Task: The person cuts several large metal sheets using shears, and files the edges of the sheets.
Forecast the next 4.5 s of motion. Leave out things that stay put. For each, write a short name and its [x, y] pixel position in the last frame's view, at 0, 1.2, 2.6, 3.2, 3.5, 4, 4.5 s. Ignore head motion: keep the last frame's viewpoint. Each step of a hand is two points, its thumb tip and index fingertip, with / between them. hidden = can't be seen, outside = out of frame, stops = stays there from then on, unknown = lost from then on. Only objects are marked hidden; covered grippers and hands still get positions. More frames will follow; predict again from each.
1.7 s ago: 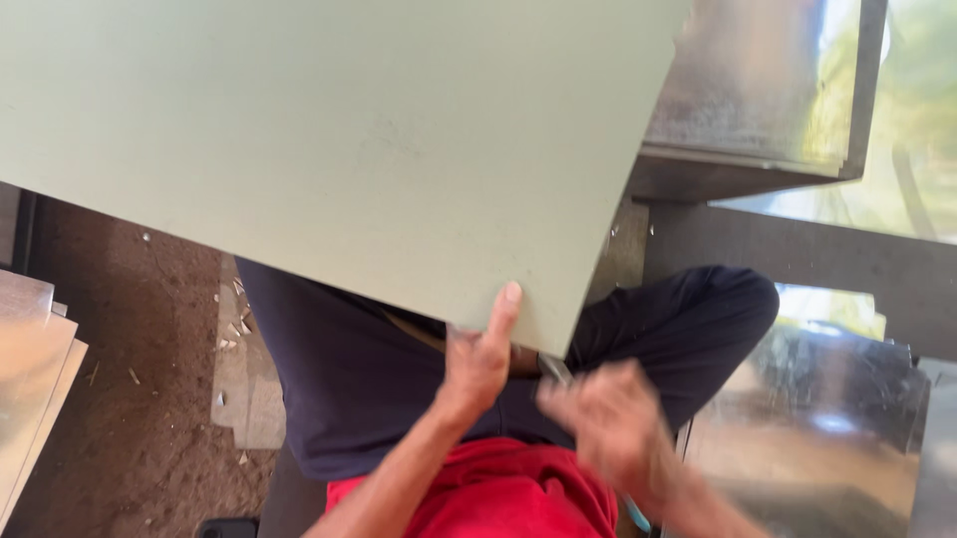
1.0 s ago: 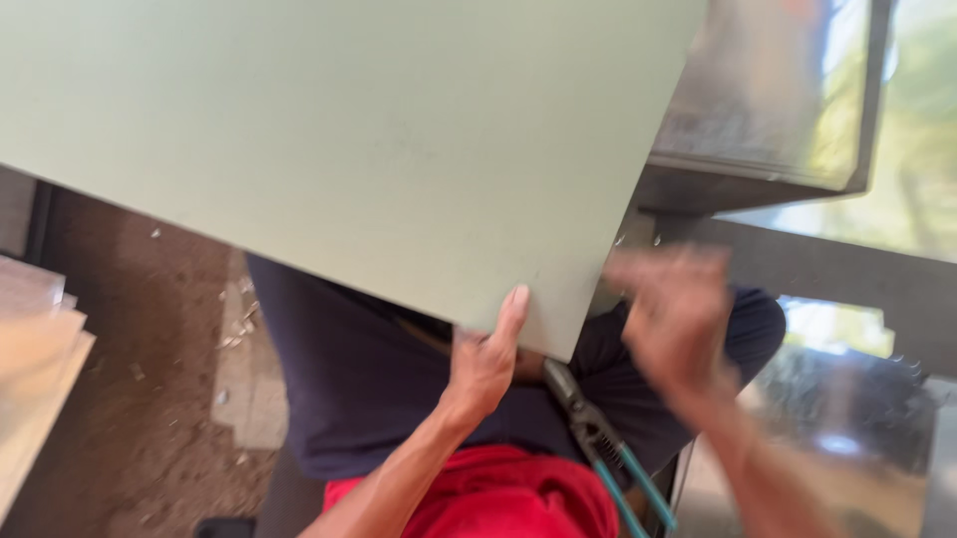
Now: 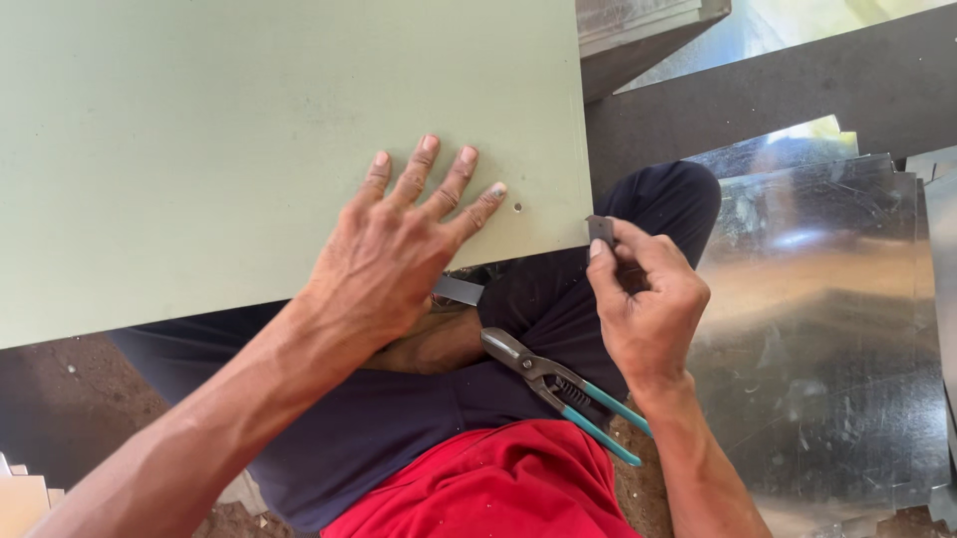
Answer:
large pale green metal sheet: [292, 146] [295, 161] [278, 190] [63, 297] [37, 363] [50, 346] [84, 303]
teal-handled metal shears: [556, 384] [586, 391] [542, 356] [422, 346] [360, 369] [331, 380] [346, 361]
small dark notched metal plate tool: [603, 235] [541, 270] stops
left hand: [423, 270]/[504, 186] [476, 294]/[468, 252] [471, 232]/[473, 226] [204, 433]/[220, 417] [176, 465]/[198, 451] [192, 459]/[219, 456] [228, 434]/[256, 432]
right hand: [614, 258]/[622, 239] [632, 448]/[626, 407] [541, 414]/[528, 409] [487, 404]/[449, 376] [407, 424]/[380, 394] [379, 430]/[366, 418] [387, 403]/[391, 392]

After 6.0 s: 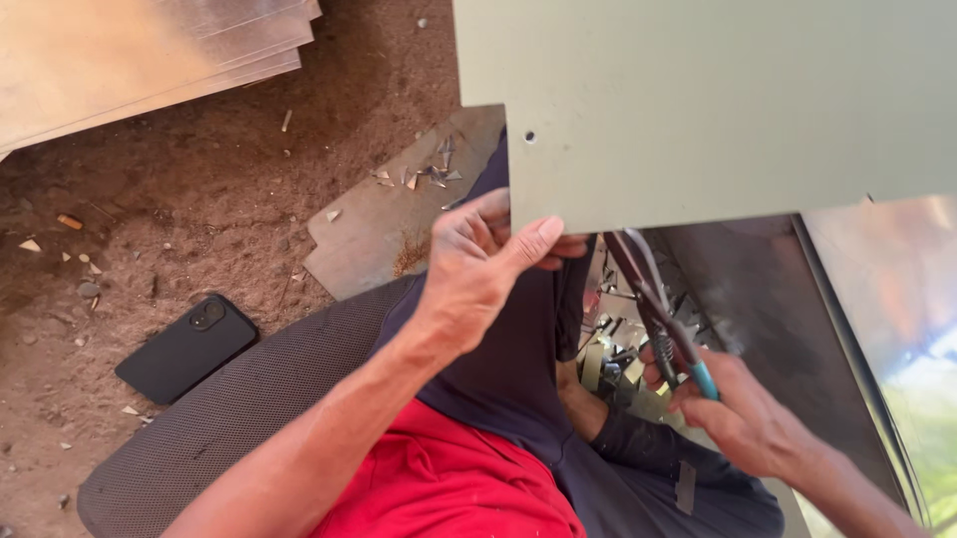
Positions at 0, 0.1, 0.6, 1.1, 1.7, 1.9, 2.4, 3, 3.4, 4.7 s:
large pale green metal sheet: [703, 105] [693, 104] [652, 98] [672, 139] [791, 278] [791, 288] [778, 283] [752, 256] [736, 253] [731, 201]
teal-handled metal shears: [662, 317] [661, 303] [660, 279] [662, 306] [782, 499] [813, 500] [811, 478] [802, 464] [709, 434] [638, 527]
left hand: [552, 224]/[562, 208] [545, 223]/[560, 206] [525, 213]/[540, 193] [548, 197]/[546, 203] [791, 434]/[784, 428] [787, 435]/[778, 429] [781, 428]/[772, 420] [751, 414]/[745, 408] [691, 361]/[692, 342] [624, 163]/[615, 170]
right hand: [688, 409]/[656, 372] [689, 387]/[661, 348] [702, 344]/[703, 337] [719, 375]/[702, 367] [639, 524]/[641, 462] [655, 514]/[664, 455] [660, 480]/[656, 459] [661, 464]/[651, 454] [679, 497]/[662, 465] outside

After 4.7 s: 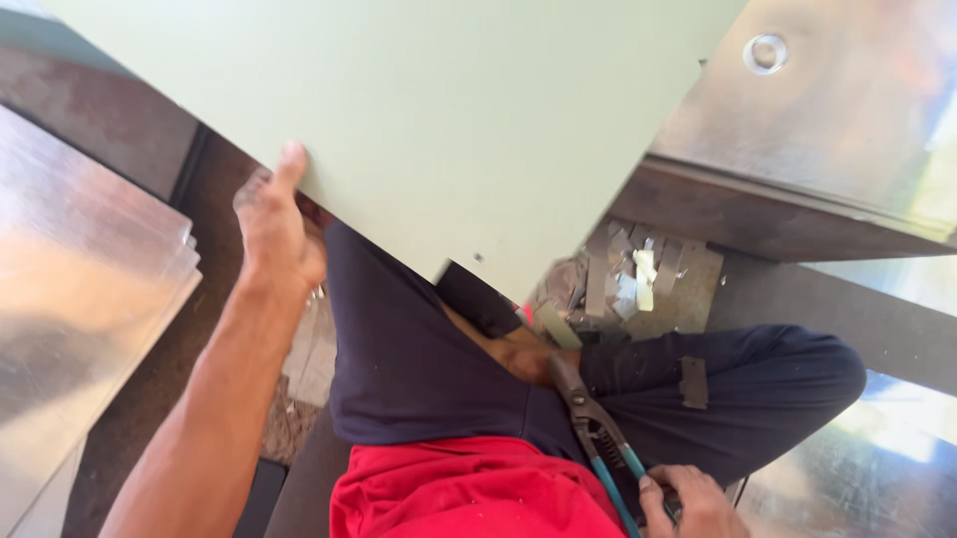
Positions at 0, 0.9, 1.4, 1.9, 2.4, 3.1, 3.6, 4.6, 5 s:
large pale green metal sheet: [434, 105] [717, 36] [783, 73] [623, 52] [617, 79] [567, 62] [587, 82] [587, 86] [597, 105]
teal-handled metal shears: [598, 430] [721, 379] stops
small dark notched metal plate tool: [694, 383] [694, 383] hidden hidden hidden hidden [765, 277] [686, 441] [738, 367]
left hand: [297, 147]/[312, 155] outside outside [503, 106]/[513, 117] [378, 121]/[385, 130] [611, 266]/[708, 225] [619, 268]/[707, 239] [627, 264]/[732, 248] [612, 264]/[724, 254]
right hand: [644, 475]/[651, 469] [478, 240]/[476, 248] [716, 356]/[694, 360] [730, 475]/[718, 475] [811, 320]/[795, 320] [645, 293]/[654, 262] [785, 300]/[796, 288] [682, 420]/[694, 401] [739, 350]/[754, 343]

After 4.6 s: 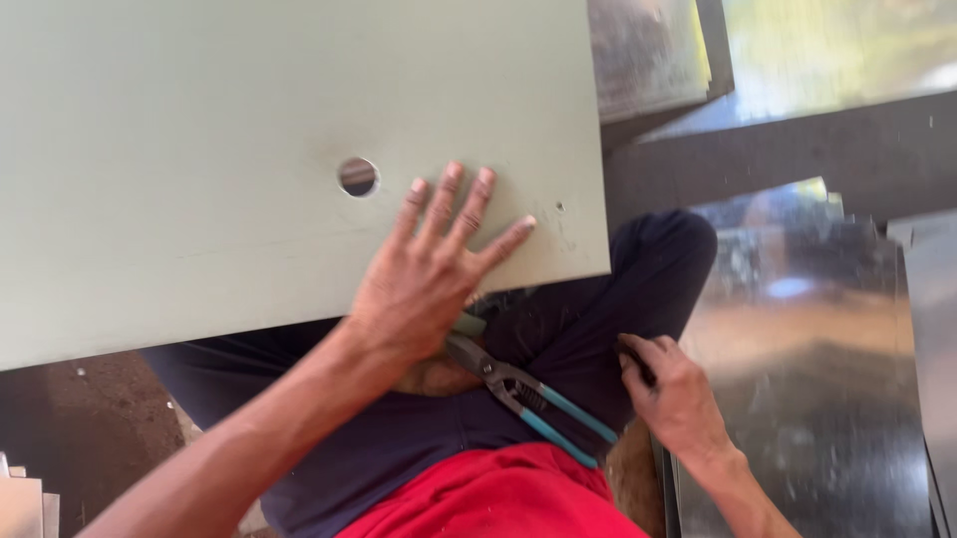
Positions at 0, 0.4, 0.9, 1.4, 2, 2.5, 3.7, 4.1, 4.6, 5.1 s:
large pale green metal sheet: [292, 157] [318, 164] [305, 159] [314, 164] [293, 188] [313, 224] [117, 429] [190, 357] [382, 250] [384, 259]
teal-handled metal shears: [523, 392] [523, 392] [523, 392] [523, 392] [523, 392] [493, 379] outside [357, 451] [564, 363] [557, 357]
small dark notched metal plate tool: [634, 359] [617, 293] [482, 303] [627, 270] [599, 308] [634, 316] stops
left hand: [464, 273]/[534, 204] [451, 281]/[535, 209] [451, 287]/[534, 201] [446, 278]/[534, 203] [458, 284]/[530, 211] [434, 284]/[437, 274] [171, 531]/[172, 481] [287, 441]/[302, 406] [513, 298]/[525, 291] [510, 305]/[514, 300]
right hand: [617, 347]/[618, 324] [602, 286]/[609, 271] [509, 304]/[528, 291] [639, 298]/[637, 282] [609, 287]/[617, 275] [565, 399]/[587, 379] [466, 420]/[462, 408] [541, 427]/[498, 412] [565, 464]/[527, 403] [555, 445]/[531, 421]

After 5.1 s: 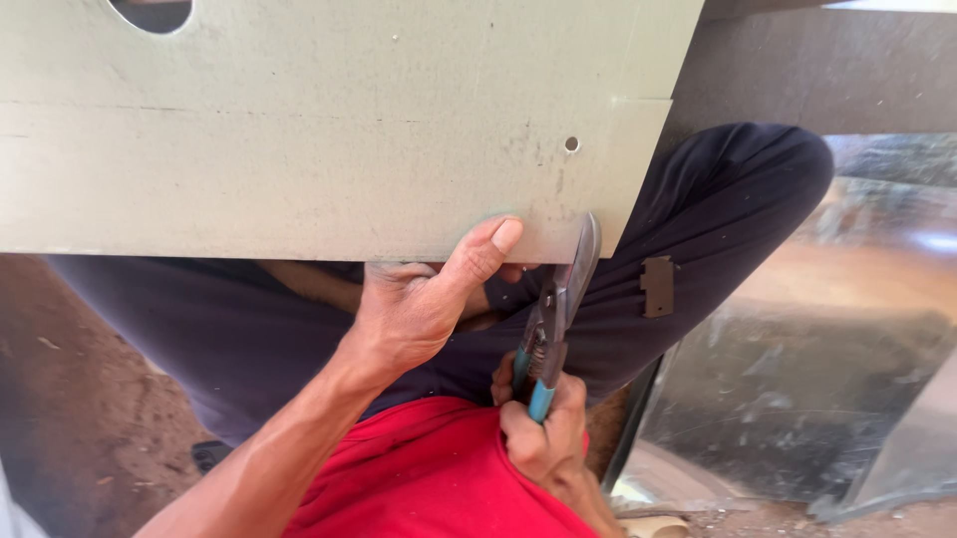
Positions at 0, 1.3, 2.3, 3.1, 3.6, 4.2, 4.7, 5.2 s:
large pale green metal sheet: [336, 127] [242, 68] [448, 48] [161, 127] [34, 182] [22, 161] [38, 142] [206, 71]
teal-handled metal shears: [552, 321] [650, 347] [632, 287] [528, 360] [189, 422] [125, 426] [403, 351] [505, 318]
left hand: [506, 240]/[515, 233] [451, 294]/[432, 193] [664, 187]/[664, 175] [217, 295]/[226, 273] [150, 391]/[106, 327] [133, 401]/[112, 289] [198, 351]/[199, 311] [463, 218]/[473, 202]
right hand: [519, 412]/[499, 377] [615, 411]/[606, 399] [559, 388]/[547, 345] [616, 409]/[566, 352] [424, 392]/[380, 321] [379, 380]/[378, 364] [519, 371]/[511, 366] [490, 414]/[470, 370]

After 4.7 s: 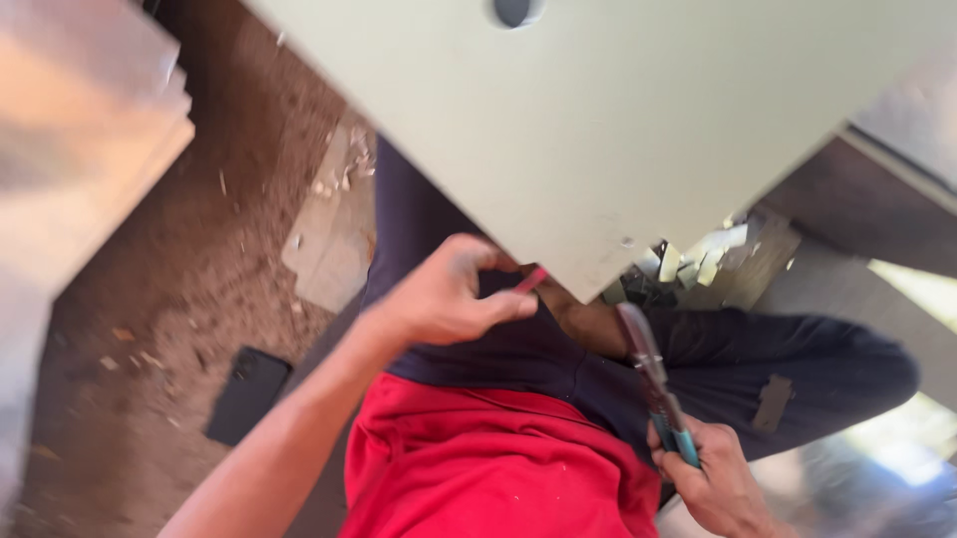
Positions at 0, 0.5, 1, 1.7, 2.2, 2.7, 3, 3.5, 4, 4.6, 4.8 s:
large pale green metal sheet: [583, 105] [711, 141] [710, 160] [720, 181] [712, 189] [715, 185] [727, 197] [716, 192] [701, 173] [566, 116] [531, 131]
teal-handled metal shears: [658, 386] [699, 405] [713, 418] [714, 418] [727, 411] [745, 414] [721, 392] [747, 463] [796, 449] [756, 435] [732, 420]
left hand: [527, 288]/[541, 261] [772, 326]/[778, 319] [744, 304]/[736, 295] [697, 277]/[704, 285] [708, 287]/[711, 292] [770, 312]/[771, 301] [803, 340]/[798, 331] [884, 355]/[842, 332] [849, 384]/[836, 343] [304, 151]/[313, 156] [603, 215]/[605, 236]
right hand: [664, 453]/[655, 444] [658, 473]/[643, 428] [664, 474]/[654, 455] [697, 509]/[668, 454] [738, 499]/[725, 474] [688, 469]/[671, 411] [641, 451]/[641, 417] [719, 514]/[716, 499] [723, 496]/[715, 471] [691, 486]/[688, 466] [691, 474]/[675, 456]

